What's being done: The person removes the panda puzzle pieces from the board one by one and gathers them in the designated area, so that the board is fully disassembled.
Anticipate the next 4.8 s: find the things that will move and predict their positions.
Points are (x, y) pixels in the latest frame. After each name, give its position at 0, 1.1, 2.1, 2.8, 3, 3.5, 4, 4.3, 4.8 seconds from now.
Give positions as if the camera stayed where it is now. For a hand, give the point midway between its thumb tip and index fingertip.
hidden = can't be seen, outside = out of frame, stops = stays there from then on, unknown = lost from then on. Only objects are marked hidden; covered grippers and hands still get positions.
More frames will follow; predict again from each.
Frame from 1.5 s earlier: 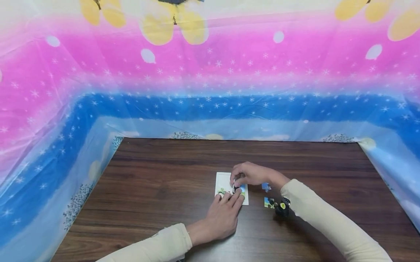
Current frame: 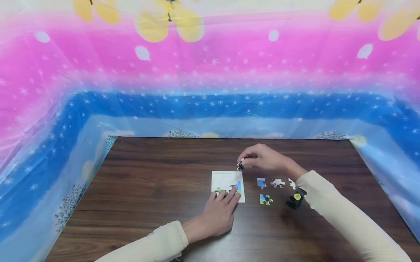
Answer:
black and white panda puzzle piece: (240, 166) (280, 193) (282, 200) stops
blue, black and white edge puzzle piece: (237, 186) (237, 186) (237, 186) (238, 188) (238, 188) (237, 186) (239, 186) (243, 186) (271, 188)
right hand: (234, 162) (272, 185) (260, 179) (231, 178) (229, 179) (230, 180) (232, 179) (237, 178) (264, 181)

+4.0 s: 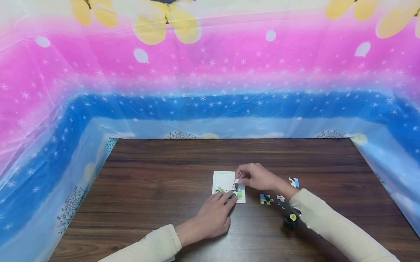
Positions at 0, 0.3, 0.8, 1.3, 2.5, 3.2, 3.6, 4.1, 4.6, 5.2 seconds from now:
blue, black and white edge puzzle piece: (239, 186) (243, 186) (271, 188) (293, 194) (297, 199) (297, 199) hidden hidden hidden hidden
right hand: (232, 179) (237, 178) (264, 181) (283, 186) (278, 182) (238, 176) (220, 179) (214, 186) stops

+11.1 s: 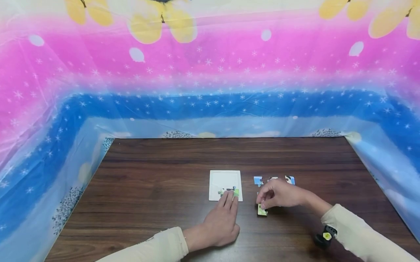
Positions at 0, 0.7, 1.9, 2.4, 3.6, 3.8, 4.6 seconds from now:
green corner puzzle piece with black curve: (262, 210) (266, 219) stops
black and green edge puzzle piece: (224, 191) (224, 191) (224, 193) (224, 192) (232, 185) (237, 186) (279, 211)
right hand: (252, 202) (253, 207) (215, 188) (215, 190) (222, 178) (231, 179) (269, 205)

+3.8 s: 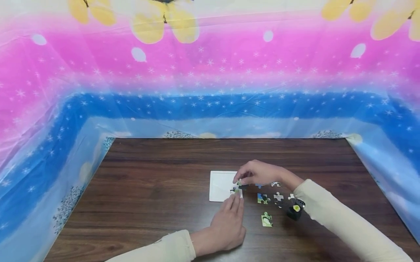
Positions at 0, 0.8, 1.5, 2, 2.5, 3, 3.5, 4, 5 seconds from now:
black and green edge puzzle piece: (238, 187) (279, 213) (284, 222) stops
green and white corner puzzle piece: (236, 193) (236, 193) (236, 193) (236, 193) (236, 193) (235, 193) (235, 193) (238, 193) (298, 213)
left hand: (237, 207) (235, 204) (229, 202) (218, 201) stops
right hand: (232, 180) (270, 206) (272, 213) (258, 197) (235, 187) (227, 189) (228, 190) (233, 186) (289, 204)

